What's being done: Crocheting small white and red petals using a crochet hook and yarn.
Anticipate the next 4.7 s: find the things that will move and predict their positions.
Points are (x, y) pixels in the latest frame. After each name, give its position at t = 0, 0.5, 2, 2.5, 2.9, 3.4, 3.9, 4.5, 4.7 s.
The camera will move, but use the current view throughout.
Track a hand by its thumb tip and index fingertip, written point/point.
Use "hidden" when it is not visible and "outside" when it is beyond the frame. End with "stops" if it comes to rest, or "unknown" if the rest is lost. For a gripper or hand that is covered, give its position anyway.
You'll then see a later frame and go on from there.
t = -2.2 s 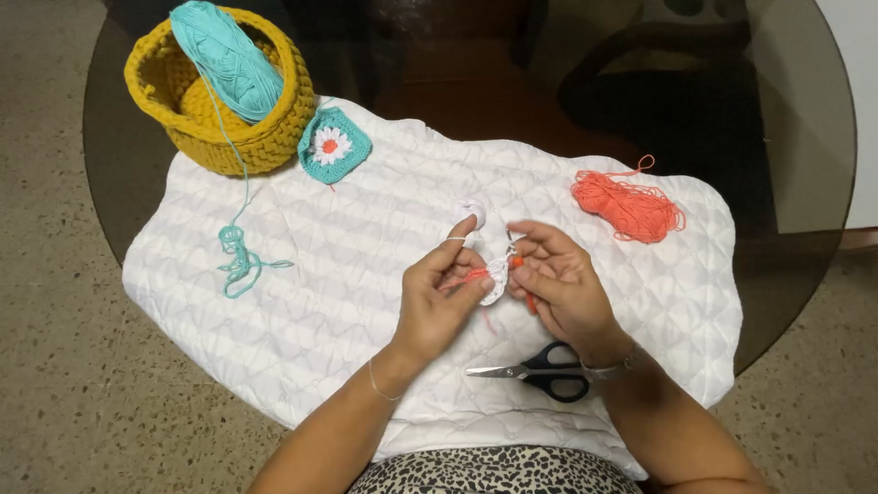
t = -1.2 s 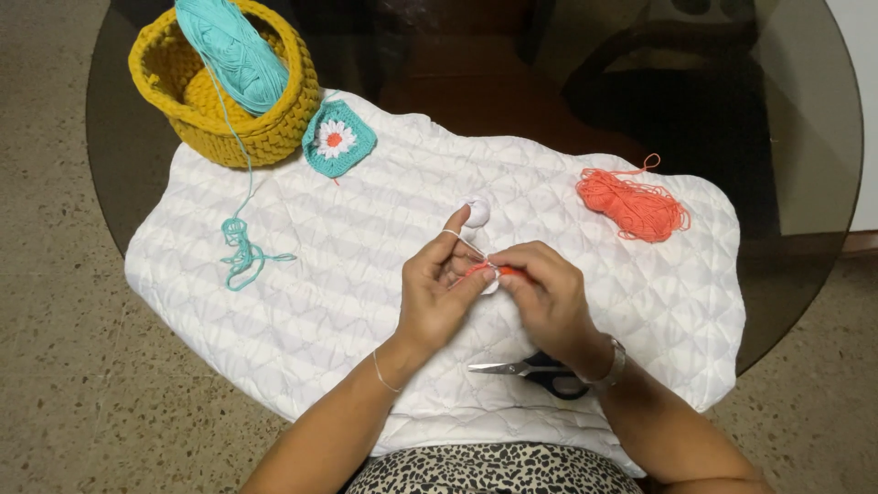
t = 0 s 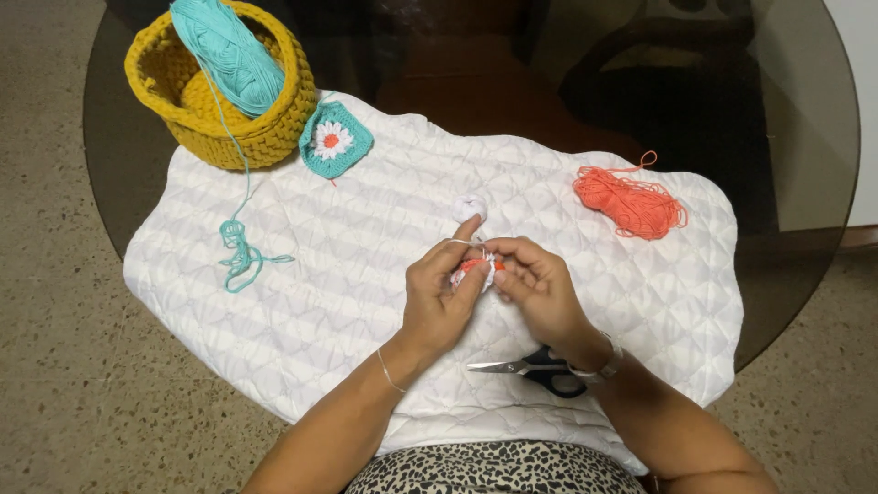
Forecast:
orange-handled crochet hook: (502, 266) (536, 249) (538, 248) (509, 273) (530, 260) (544, 249) (548, 254) (505, 266) (536, 254)
left hand: (487, 262)/(489, 249) (476, 262)/(473, 216) (474, 269)/(476, 224) (491, 273)/(489, 257) (491, 269)/(488, 259) (480, 261)/(475, 214) (478, 261)/(474, 216) (481, 263)/(474, 219) (471, 255)/(464, 211)
right hand: (495, 274)/(484, 250) (533, 248)/(501, 246) (520, 250)/(508, 260) (495, 272)/(483, 260) (514, 256)/(490, 253) (536, 251)/(494, 256) (534, 257)/(491, 258) (493, 270)/(482, 252) (530, 257)/(484, 254)

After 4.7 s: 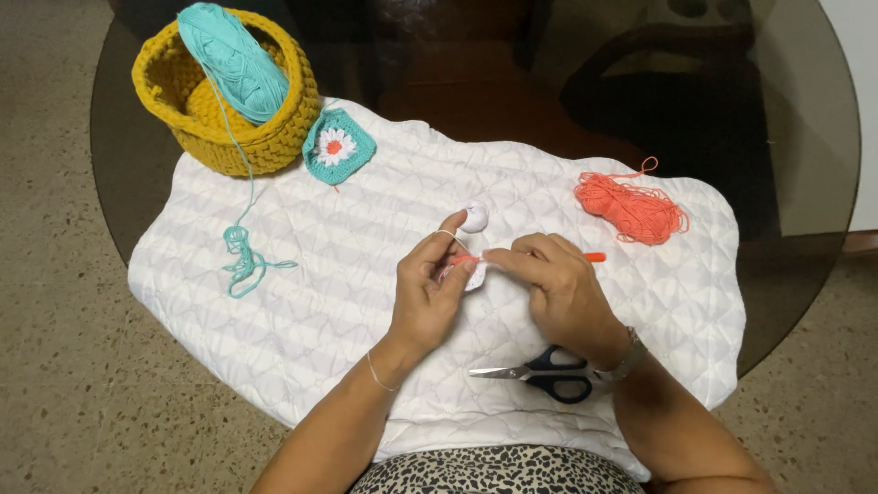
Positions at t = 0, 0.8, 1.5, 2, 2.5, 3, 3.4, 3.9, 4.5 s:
orange-handled crochet hook: (538, 258) (503, 276) (521, 267) (498, 271) (512, 267) (531, 258) (510, 276) stops
white and red crochet flower in progress: (471, 270) (479, 283) (464, 280) (472, 282) (469, 283) (465, 284) (468, 285) (476, 285) (490, 278)
left hand: (473, 259)/(466, 215) (488, 271)/(474, 224) (477, 268)/(481, 228) (485, 267)/(483, 245) (477, 267)/(462, 217) (473, 269)/(471, 227) (480, 270)/(482, 227) (494, 277)/(485, 230) (491, 273)/(491, 258)
right hand: (532, 261)/(486, 258) (494, 279)/(484, 257) (514, 260)/(500, 262) (491, 274)/(486, 250) (501, 265)/(489, 257) (512, 258)/(500, 266) (503, 278)/(493, 271) (501, 272)/(489, 256) (502, 270)/(498, 225)

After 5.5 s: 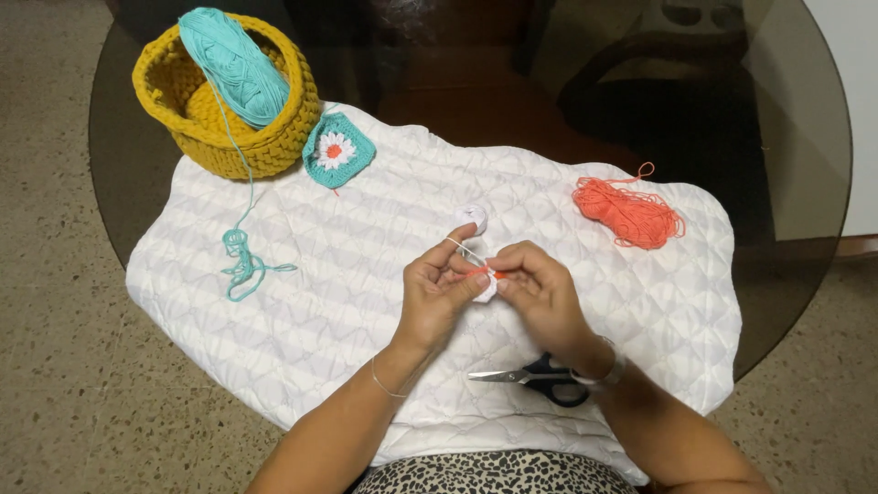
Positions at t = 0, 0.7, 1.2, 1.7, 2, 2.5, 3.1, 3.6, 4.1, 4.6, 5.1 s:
orange-handled crochet hook: (505, 276) (512, 272) (528, 253) (527, 255) (500, 271) (497, 273) (512, 262) (525, 260) (502, 272) stops
white and red crochet flower in progress: (483, 283) (473, 279) (470, 275) (460, 279) (462, 279) (467, 284) (465, 282) (464, 283) (473, 284) (478, 273) (475, 276)
left hand: (493, 278)/(472, 229) (482, 270)/(475, 227) (478, 267)/(463, 222) (468, 264)/(478, 233) (475, 270)/(470, 225) (476, 270)/(463, 223) (471, 266)/(461, 221) (467, 269)/(469, 228) (488, 274)/(486, 228) (479, 268)/(469, 221) (477, 271)/(470, 219)
right hand: (498, 281)/(487, 262) (505, 270)/(483, 255) (526, 252)/(491, 247) (523, 254)/(493, 256) (496, 273)/(485, 258) (484, 272)/(474, 257) (505, 258)/(492, 248) (512, 258)/(496, 262) (497, 269)/(485, 250) (499, 268)/(491, 247) (494, 275)/(504, 243)

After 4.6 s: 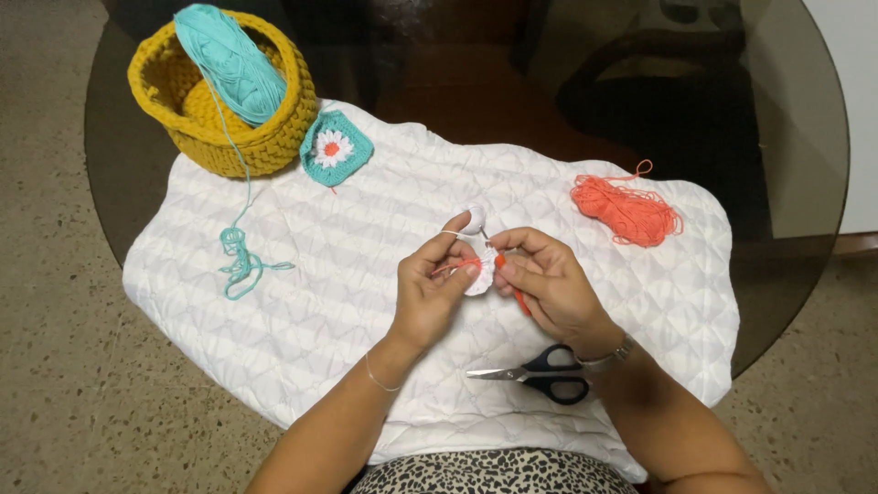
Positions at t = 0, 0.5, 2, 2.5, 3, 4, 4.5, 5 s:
orange-handled crochet hook: (505, 270) (501, 266) (552, 253) (501, 272) (531, 265) (495, 272) (532, 251) (504, 271)
left hand: (479, 267)/(468, 220) (476, 269)/(469, 217) (475, 267)/(472, 221) (489, 271)/(468, 223) (472, 261)/(473, 225) (483, 266)/(477, 237) (473, 262)/(459, 214) (477, 265)/(475, 225)
right hand: (498, 266)/(490, 245) (493, 274)/(503, 242) (524, 264)/(486, 261) (497, 277)/(492, 261) (530, 263)/(485, 261) (487, 273)/(476, 253) (532, 252)/(495, 251) (504, 273)/(490, 257)

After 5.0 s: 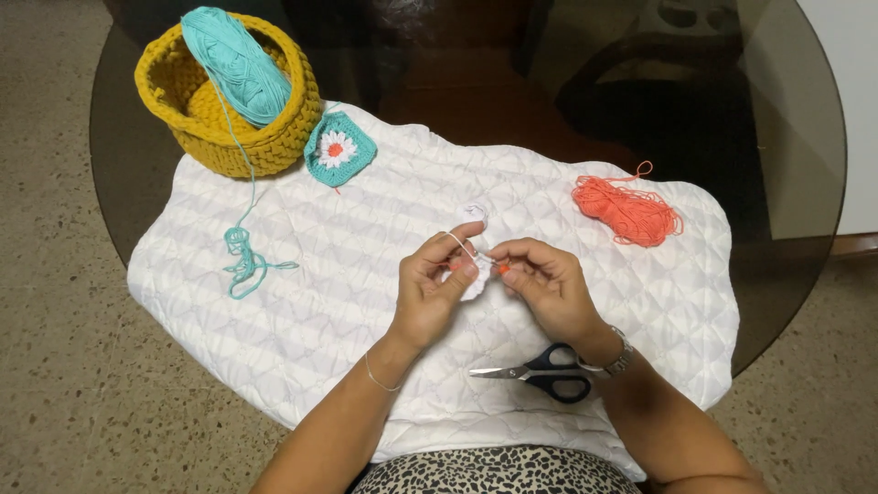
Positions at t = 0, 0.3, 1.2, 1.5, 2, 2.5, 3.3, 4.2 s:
orange-handled crochet hook: (505, 270) (510, 268) (501, 270) (513, 261) (526, 261) (505, 270) stops
white and red crochet flower in progress: (471, 279) (476, 281) (471, 280) (470, 279) (469, 282) (473, 280) (471, 284) (481, 294)
left hand: (479, 264)/(477, 224) (484, 268)/(477, 223) (483, 265)/(476, 219) (472, 261)/(463, 216) (470, 263)/(473, 221) (475, 261)/(476, 220) (475, 263)/(470, 220) (495, 274)/(478, 217)

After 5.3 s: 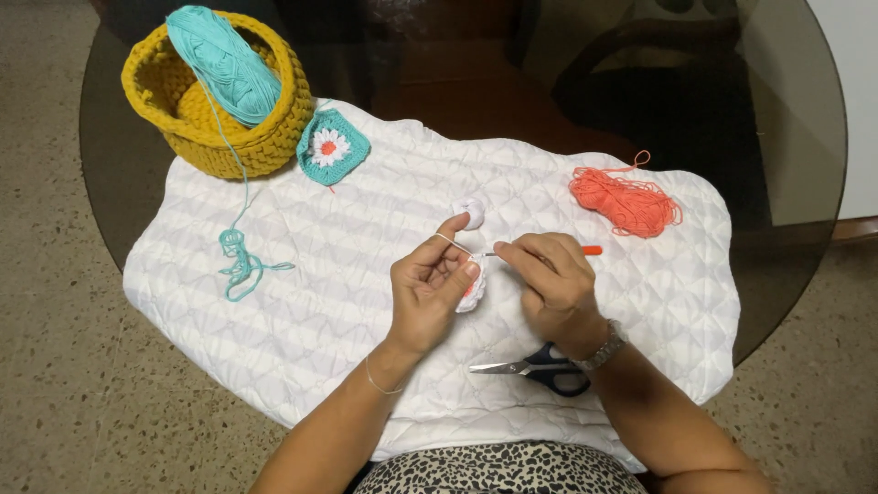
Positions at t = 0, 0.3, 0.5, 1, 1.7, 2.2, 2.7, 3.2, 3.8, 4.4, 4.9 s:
orange-handled crochet hook: (535, 252) (533, 267) (512, 281) (512, 275) (511, 278) (510, 278) (508, 278) (501, 273) (528, 256) (498, 272) (509, 260)
white and red crochet flower in progress: (469, 285) (457, 302) (462, 302) (467, 297) stops
left hand: (477, 266)/(464, 218) (475, 290)/(490, 253) (479, 287)/(488, 242) (481, 279)/(480, 226) (480, 277)/(477, 229) (480, 276)/(477, 228) (483, 275)/(477, 226) (480, 272)/(460, 215) (478, 269)/(463, 218) (482, 273)/(488, 242) (478, 270)/(470, 219)
right hand: (539, 262)/(495, 247) (536, 270)/(502, 286) (508, 282)/(492, 280) (503, 276)/(490, 273) (504, 276)/(485, 272) (503, 277)/(485, 270) (502, 276)/(484, 268) (496, 273)/(479, 258) (519, 253)/(492, 250) (488, 272)/(476, 264) (499, 259)/(490, 251)

